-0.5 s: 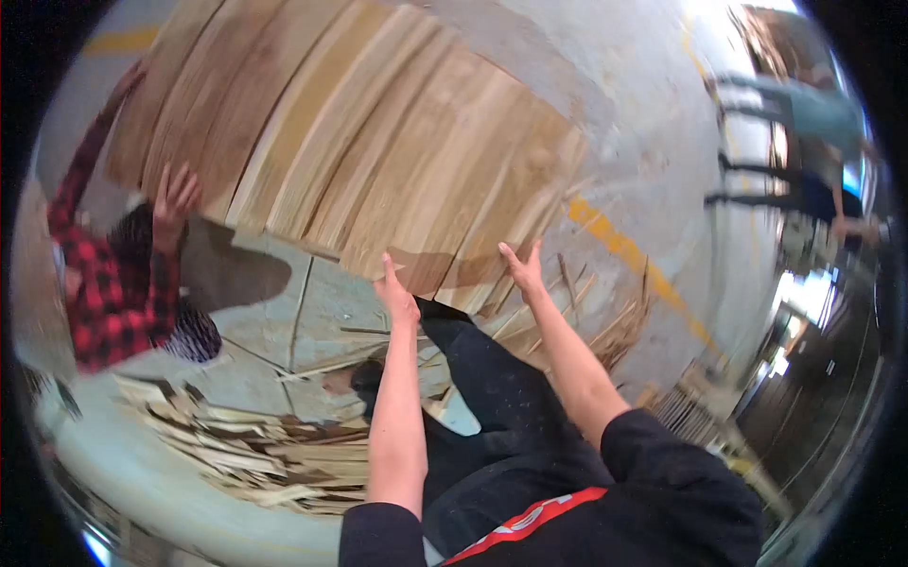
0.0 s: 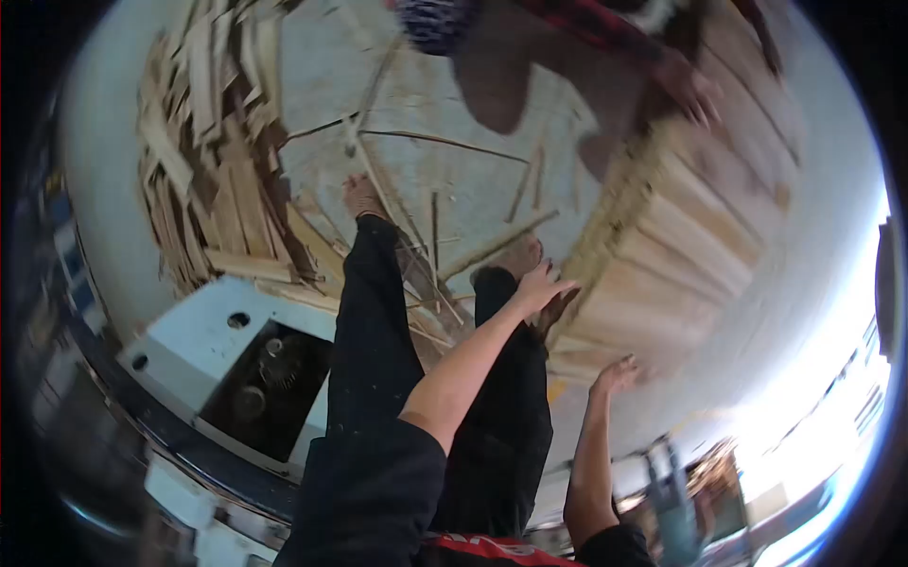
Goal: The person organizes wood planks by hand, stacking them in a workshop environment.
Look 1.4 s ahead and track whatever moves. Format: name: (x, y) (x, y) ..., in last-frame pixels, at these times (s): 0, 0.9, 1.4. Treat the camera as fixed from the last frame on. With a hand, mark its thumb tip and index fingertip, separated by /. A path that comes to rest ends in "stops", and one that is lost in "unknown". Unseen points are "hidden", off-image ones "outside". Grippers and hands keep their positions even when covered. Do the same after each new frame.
left hand: (570, 279)/(557, 261) (260, 233)/(292, 217) (267, 233)/(287, 224)
right hand: (625, 352)/(636, 358) (248, 170)/(264, 155) (251, 180)/(265, 172)

